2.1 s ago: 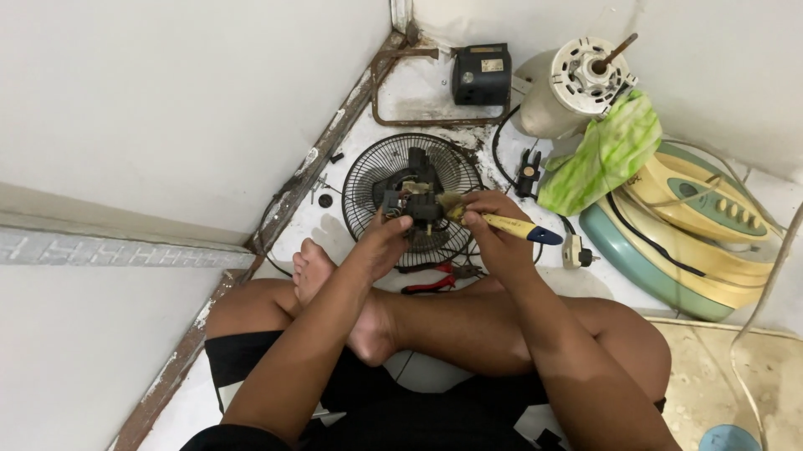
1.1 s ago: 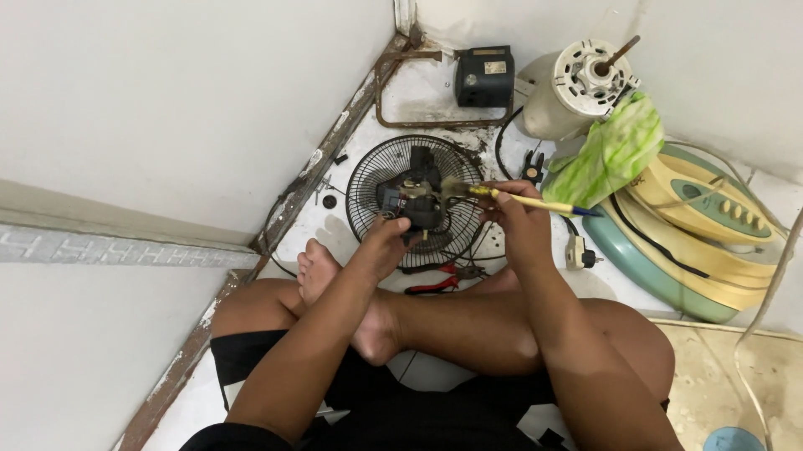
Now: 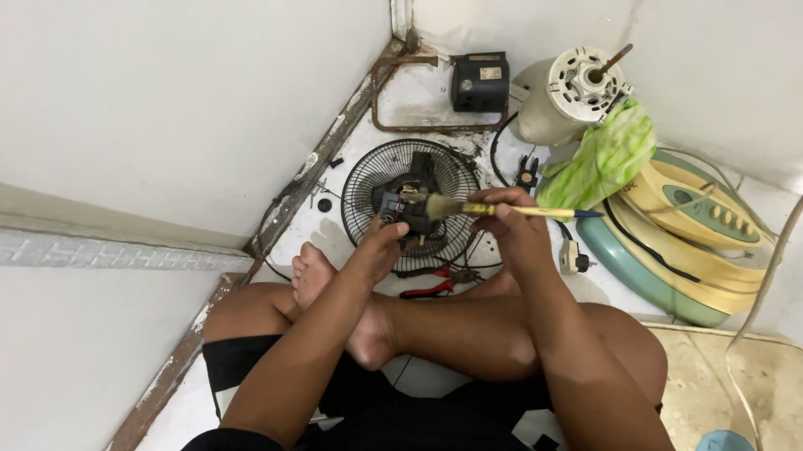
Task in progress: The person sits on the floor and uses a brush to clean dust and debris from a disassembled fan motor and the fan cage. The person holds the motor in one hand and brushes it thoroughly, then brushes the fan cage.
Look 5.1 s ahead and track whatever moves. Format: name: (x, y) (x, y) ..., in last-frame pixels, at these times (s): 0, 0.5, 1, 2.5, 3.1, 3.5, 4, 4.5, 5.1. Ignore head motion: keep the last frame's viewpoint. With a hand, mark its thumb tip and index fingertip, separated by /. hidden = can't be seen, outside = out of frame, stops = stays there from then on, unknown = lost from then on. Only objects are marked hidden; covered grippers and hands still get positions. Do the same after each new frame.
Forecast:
left hand: (404, 223)/(409, 203) (401, 223)/(409, 204) (405, 227)/(416, 204) (411, 230)/(417, 205) (412, 231)/(418, 205) (412, 231)/(417, 206) (414, 234)/(419, 205) (410, 233)/(413, 205) (418, 239)/(415, 204)

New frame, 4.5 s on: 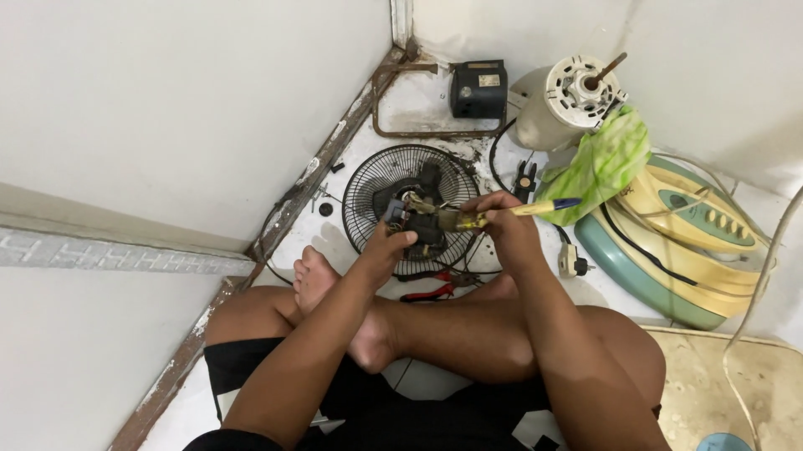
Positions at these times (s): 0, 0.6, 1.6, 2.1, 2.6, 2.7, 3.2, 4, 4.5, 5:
yellow paintbrush with blue tip: (504, 214) (515, 212) (502, 212) (512, 203) (516, 213) (496, 221) (497, 217) (521, 214) (497, 218) (471, 225)
left hand: (414, 234)/(416, 206) (421, 239)/(417, 205) (418, 233)/(423, 207) (420, 236)/(423, 207) (428, 242)/(403, 195) (435, 248)/(408, 197) (438, 252)/(409, 198) stops
right hand: (491, 216)/(484, 209) (506, 210)/(495, 205) (486, 208)/(478, 206) (505, 196)/(494, 196) (504, 205)/(501, 202) (475, 217)/(475, 210) (480, 214)/(483, 204) (508, 208)/(507, 201) (483, 213)/(486, 205) (460, 227)/(462, 213)

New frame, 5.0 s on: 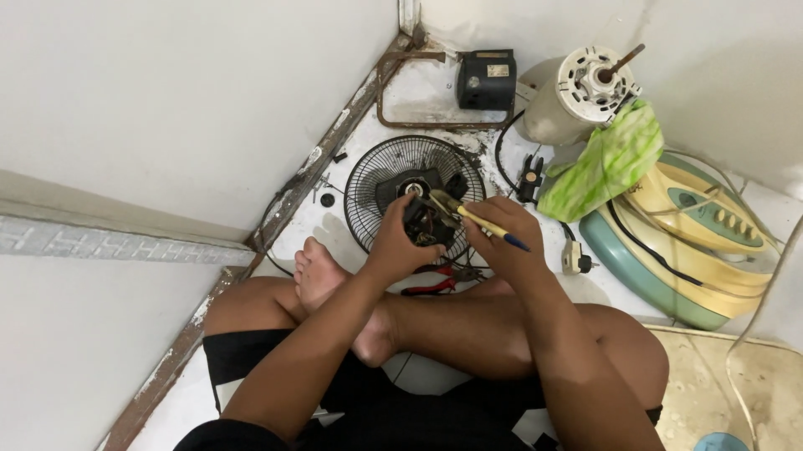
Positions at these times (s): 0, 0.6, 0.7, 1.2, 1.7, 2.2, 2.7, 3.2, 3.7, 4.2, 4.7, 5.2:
yellow paintbrush with blue tip: (477, 219) (552, 199) (534, 206) (507, 196) (535, 190) (522, 189) (533, 183) (531, 187) (532, 189) (516, 201) (492, 219) (487, 219)
dark fan motor with wires: (428, 222) (426, 221) (429, 222) (430, 223) (417, 210) (430, 217) (426, 214) (424, 214) (423, 213) (418, 209) (418, 209) (412, 206)
left hand: (442, 250)/(411, 193) (433, 246)/(409, 187) (438, 253)/(419, 191) (437, 255)/(428, 195) (429, 230)/(395, 186) (427, 231)/(427, 196) (420, 227)/(421, 193) (425, 228)/(419, 191) (428, 228)/(416, 190) (428, 225)/(407, 189) (432, 229)/(404, 187) (425, 220)/(400, 188)
right hand: (466, 221)/(467, 207) (535, 190)/(539, 179) (516, 201)/(515, 190) (493, 196)/(495, 184) (522, 184)/(520, 178) (522, 185)/(516, 178) (545, 177)/(532, 173) (536, 180)/(525, 175) (537, 183)/(527, 175) (513, 199)/(507, 187) (477, 217)/(478, 206) (474, 222)/(475, 208)

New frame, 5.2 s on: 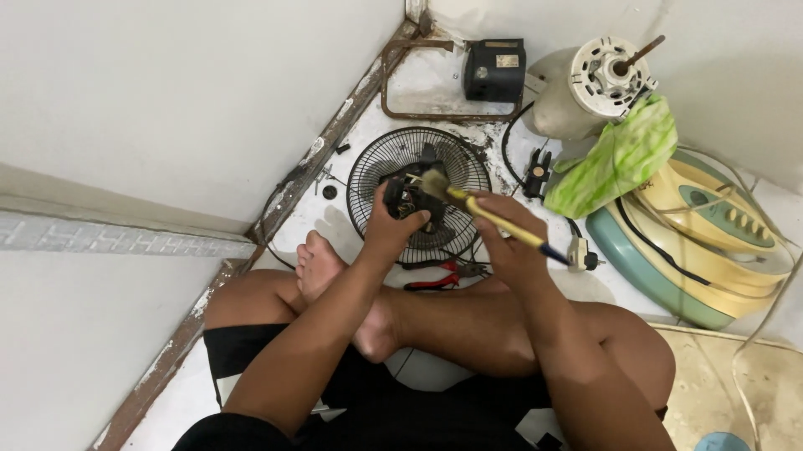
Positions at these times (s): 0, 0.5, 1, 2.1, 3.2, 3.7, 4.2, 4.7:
yellow paintbrush with blue tip: (489, 214) (495, 208) (501, 207) (504, 192) (485, 199) (500, 189) stops
dark fan motor with wires: (413, 199) (411, 199) (411, 198) (418, 202) (431, 192) (449, 185) (452, 185) (443, 200)
left hand: (426, 214)/(401, 181) (424, 214)/(396, 178) (423, 214)/(394, 178) (415, 209)/(409, 179) (404, 204)/(406, 177) (414, 213)/(409, 186) (413, 201)/(422, 189) (423, 217)/(432, 194)
right hand: (476, 217)/(477, 202) (495, 210)/(491, 201) (498, 205)/(497, 199) (516, 194)/(504, 188) (448, 220)/(468, 190) (469, 212)/(486, 182) (480, 209)/(490, 184) (472, 222)/(482, 190)

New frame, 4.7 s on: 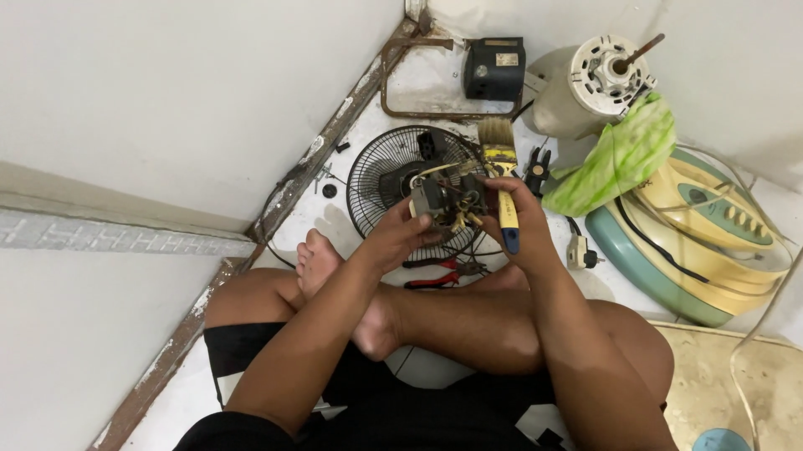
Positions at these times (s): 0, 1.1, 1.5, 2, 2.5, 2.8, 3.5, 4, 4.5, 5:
yellow paintbrush with blue tip: (503, 185) (493, 211) (497, 217) (541, 183) (523, 189) (487, 217) (541, 205) (522, 190) (524, 194) (521, 187)
dark fan motor with wires: (447, 198) (419, 192) (420, 189) (425, 187) (426, 188) (417, 185) (418, 181) (415, 180) (415, 184) (418, 187)
left hand: (427, 215)/(435, 192) (426, 206)/(401, 189) (426, 205)/(398, 187) (429, 210)/(402, 179) (430, 211)/(403, 180) (424, 204)/(397, 180) (406, 195)/(401, 180) (363, 187)/(419, 177) (391, 194)/(415, 178) (399, 198)/(418, 174)
right hand: (476, 220)/(485, 187) (493, 218)/(493, 203) (495, 223)/(495, 213) (550, 181)/(552, 180) (520, 191)/(527, 190) (481, 219)/(484, 210) (549, 204)/(551, 201) (530, 190)/(526, 185) (520, 196)/(528, 187) (514, 185)/(505, 175)

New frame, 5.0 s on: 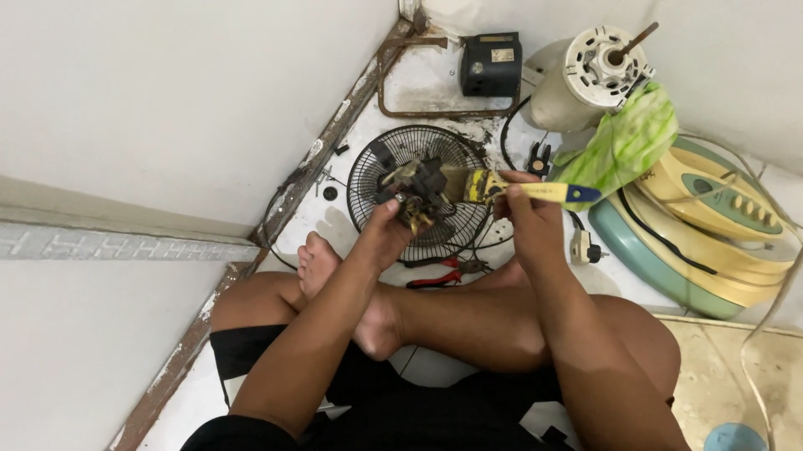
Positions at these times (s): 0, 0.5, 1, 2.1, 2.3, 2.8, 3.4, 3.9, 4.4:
yellow paintbrush with blue tip: (517, 189) (514, 183) (527, 180) (527, 202) (543, 197) (550, 195) (541, 198) (513, 198) (536, 195)
dark fan motor with wires: (414, 192) (438, 214) (432, 210) (429, 209) (432, 211) (432, 212) (430, 214) (429, 212) (438, 218)
left hand: (395, 203)/(415, 178) (417, 217)/(431, 190) (418, 209)/(420, 190) (415, 208)/(417, 189) (419, 213)/(416, 189) (419, 215)/(421, 192) (415, 212)/(420, 191) (412, 212)/(420, 193) (431, 224)/(424, 195)
right hand: (510, 188)/(501, 177) (484, 202)/(490, 186) (504, 191)/(515, 175) (507, 198)/(511, 195) (529, 194)/(527, 190) (532, 190)/(531, 190) (525, 193)/(522, 187) (495, 194)/(493, 194) (522, 186)/(516, 184)

